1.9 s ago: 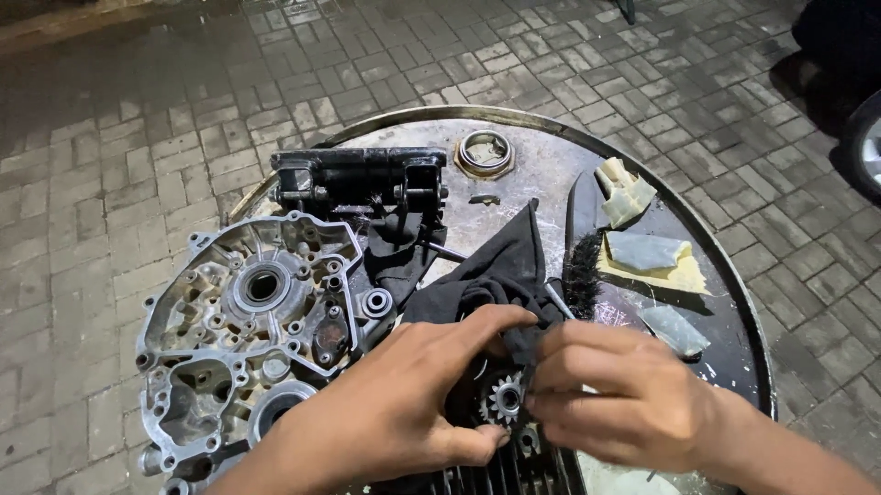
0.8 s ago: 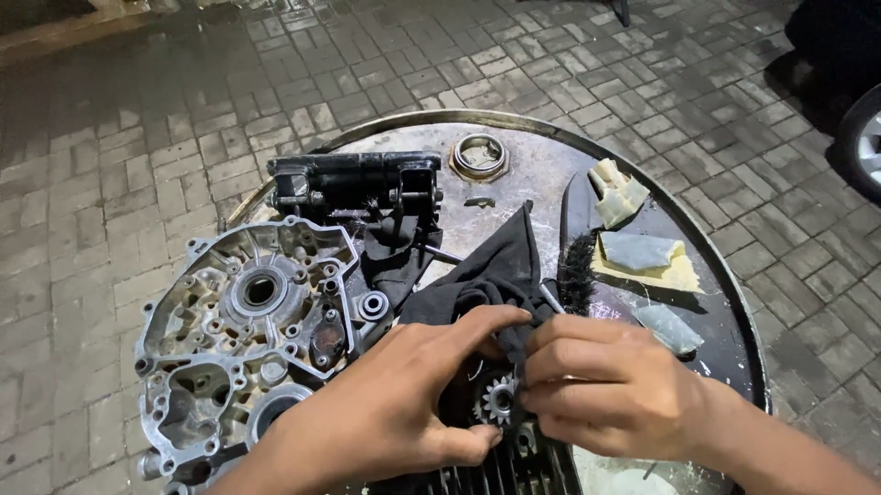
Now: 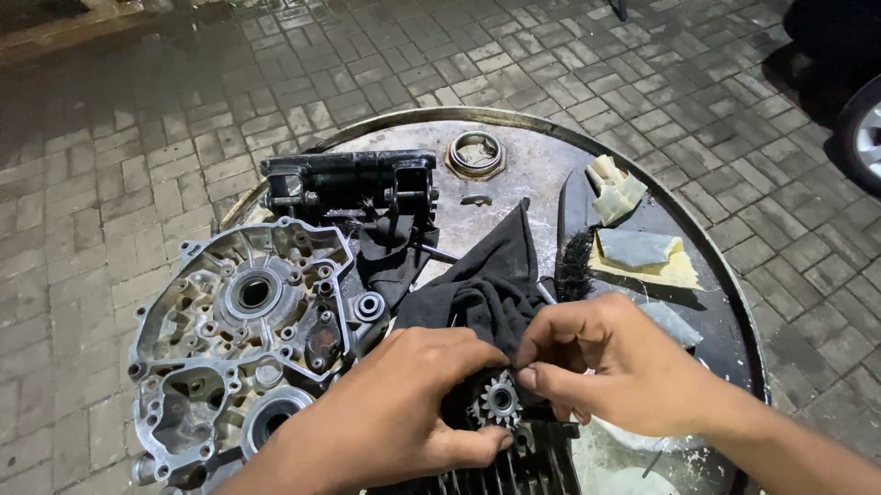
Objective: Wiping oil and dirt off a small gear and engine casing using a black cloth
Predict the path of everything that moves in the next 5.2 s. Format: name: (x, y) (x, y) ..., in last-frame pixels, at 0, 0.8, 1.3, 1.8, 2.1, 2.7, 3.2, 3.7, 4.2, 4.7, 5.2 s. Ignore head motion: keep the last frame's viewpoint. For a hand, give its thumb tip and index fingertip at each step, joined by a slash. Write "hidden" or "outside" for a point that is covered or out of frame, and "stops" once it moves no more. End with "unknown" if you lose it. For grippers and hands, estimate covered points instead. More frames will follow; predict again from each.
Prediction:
left hand: (507, 444)/(500, 377) (505, 442)/(506, 370) (505, 441)/(509, 373) (500, 444)/(517, 371) (499, 444)/(516, 371) (502, 443)/(507, 376) (501, 444)/(514, 372) stops
right hand: (517, 380)/(525, 382) (512, 374)/(512, 381) (519, 385)/(519, 389) (546, 374)/(541, 382) (535, 369)/(535, 371) (521, 394)/(531, 402) (522, 389)/(543, 400) (535, 398)/(546, 415) (522, 392)/(528, 403) (540, 400)/(538, 416) (538, 396)/(539, 411)

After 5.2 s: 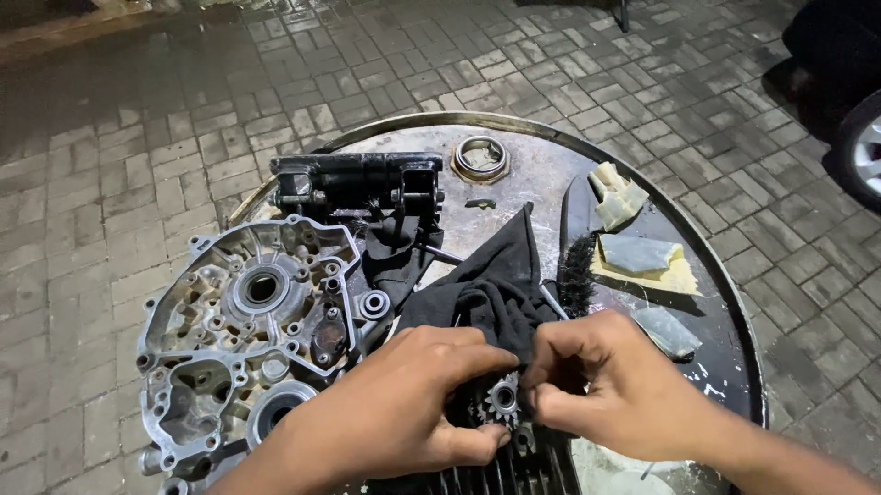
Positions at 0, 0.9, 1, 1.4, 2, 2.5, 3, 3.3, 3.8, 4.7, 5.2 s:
left hand: (501, 438)/(517, 370) (498, 449)/(515, 365) (486, 440)/(512, 362) (477, 442)/(494, 348) (472, 436)/(517, 352) (501, 443)/(482, 373) (509, 436)/(463, 373) (509, 438)/(466, 370) (513, 442)/(465, 367) (526, 455)/(471, 367) (502, 444)/(497, 367)
right hand: (540, 393)/(542, 408) (532, 386)/(531, 396) (535, 379)/(537, 392) (538, 372)/(542, 378) (543, 370)/(544, 376) (539, 375)/(542, 380) (536, 391)/(538, 396) (538, 393)/(539, 398) (539, 392)/(544, 396) (532, 341)/(536, 341) (538, 385)/(525, 386)

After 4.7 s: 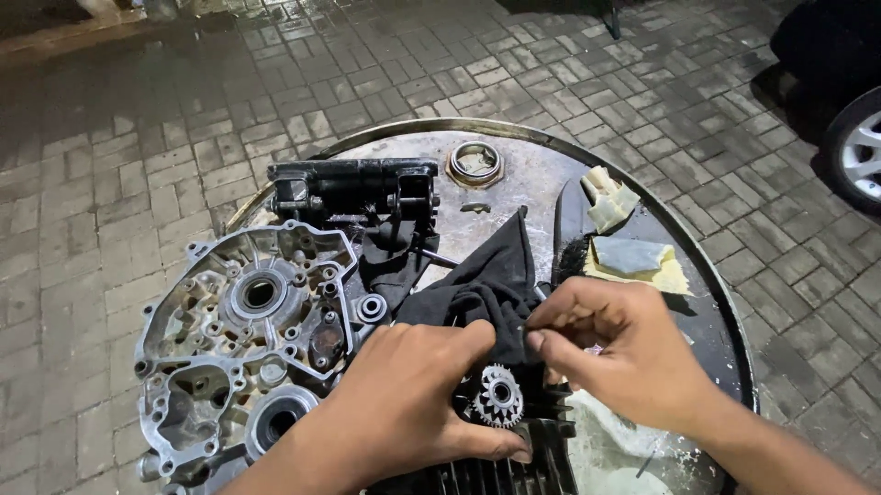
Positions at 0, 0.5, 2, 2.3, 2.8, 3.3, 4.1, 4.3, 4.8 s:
small folded grey sandpaper piece: hidden hidden (518, 392) (517, 392) (518, 379) (519, 369) (521, 369) (520, 366) (520, 362)
left hand: (523, 454)/(467, 368) (500, 444)/(494, 368) (506, 430)/(458, 381) (507, 432)/(457, 379) (504, 435)/(459, 377) (508, 433)/(458, 379) stops
right hand: (527, 342)/(531, 342) (533, 384)/(521, 385) (517, 401)/(525, 406) (515, 407)/(525, 410) (513, 394)/(529, 391) (519, 378)/(529, 379) (527, 375)/(533, 382) (520, 373)/(530, 375) (523, 370)/(534, 373)

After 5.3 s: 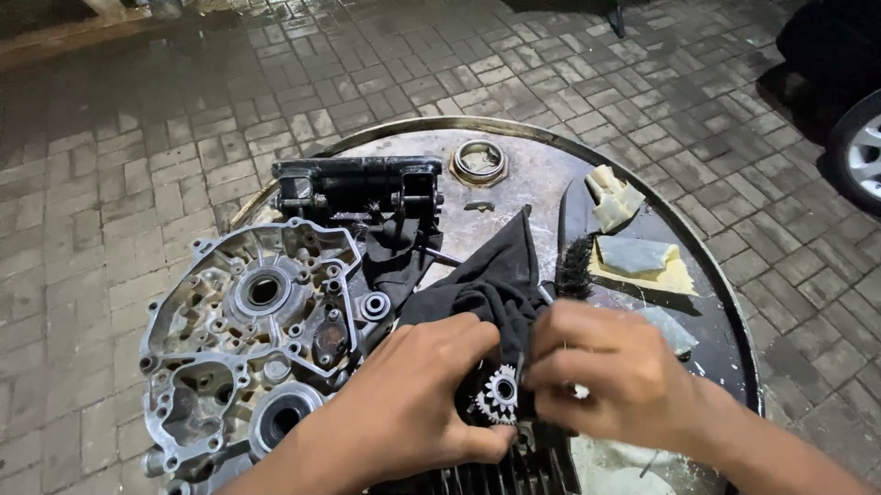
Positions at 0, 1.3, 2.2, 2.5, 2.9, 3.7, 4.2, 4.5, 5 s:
small folded grey sandpaper piece: (520, 371) (519, 389) (522, 355) (524, 364) (520, 357) (518, 378) (523, 362) (521, 373) (524, 356)
left hand: (507, 437)/(475, 375) (508, 439)/(504, 368) (500, 437)/(518, 320) (498, 436)/(524, 314) (494, 436)/(522, 316) (492, 435)/(522, 314) (491, 436)/(523, 312) (492, 435)/(520, 312) (487, 435)/(527, 320)
right hand: (519, 386)/(537, 383) (521, 404)/(532, 406) (523, 373)/(542, 372) (526, 381)/(535, 380) (520, 378)/(537, 376) (522, 392)/(531, 394) (525, 376)/(537, 378) (530, 390)/(537, 390) (527, 374)/(536, 371)

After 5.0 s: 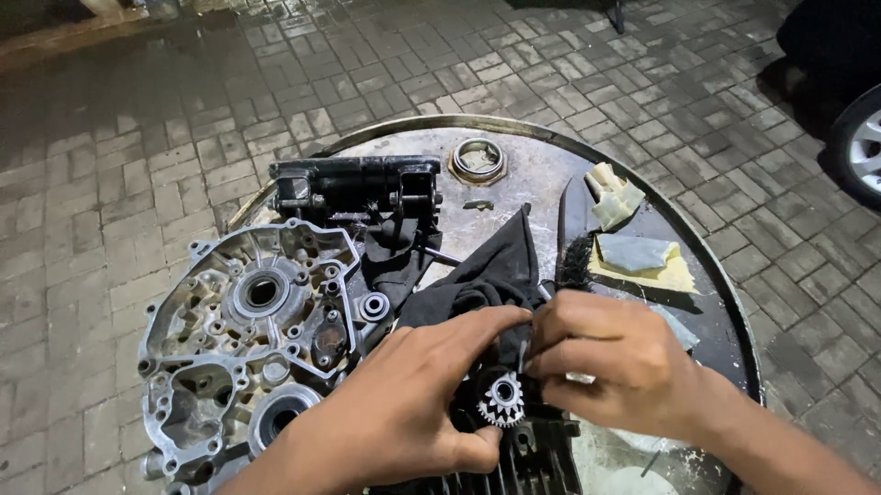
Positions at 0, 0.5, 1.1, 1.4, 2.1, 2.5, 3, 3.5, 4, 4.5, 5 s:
small folded grey sandpaper piece: (523, 357) (515, 363) (515, 364) (512, 373) (517, 364) (512, 370) (518, 358) (520, 359) (517, 361) (517, 393) (518, 388)
right hand: (525, 376)/(535, 372) (521, 378)/(530, 379) (521, 380)/(527, 381) (517, 392)/(526, 389) (523, 374)/(532, 377) (518, 377)/(525, 382) (523, 372)/(531, 376) (526, 383)/(534, 380) (522, 400)/(530, 384) (522, 427)/(527, 412) (524, 425)/(531, 409)

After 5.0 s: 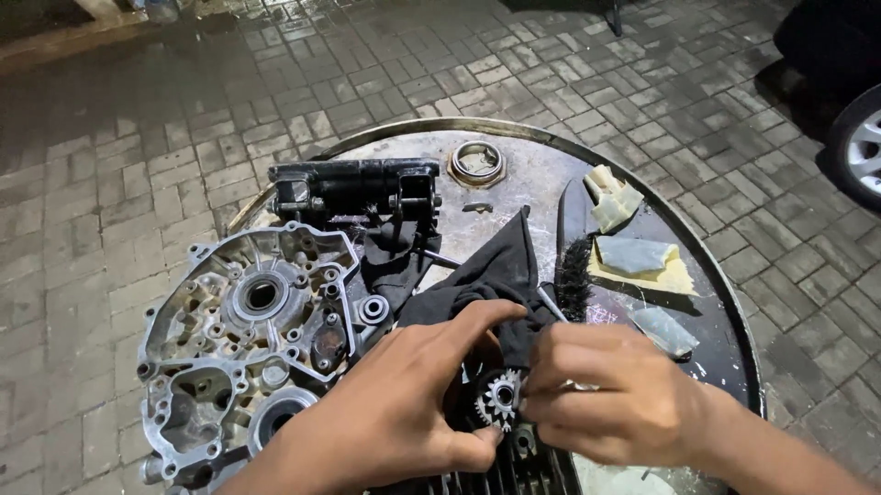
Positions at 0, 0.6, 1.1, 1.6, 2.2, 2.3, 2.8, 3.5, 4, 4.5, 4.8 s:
small folded grey sandpaper piece: (519, 392) (520, 394) (520, 369) (515, 377) (509, 371) (512, 370) (512, 377) (507, 375) (509, 373) (502, 367) (495, 374)
right hand: (524, 429)/(531, 414) (530, 434)/(535, 418) (527, 401)/(532, 389) (529, 408)/(529, 396) (526, 401)/(516, 390) (531, 401)/(518, 390) (526, 407)/(525, 398) (528, 403)/(528, 397) (541, 401)/(519, 395) (515, 375)/(500, 354) (504, 384)/(492, 374)

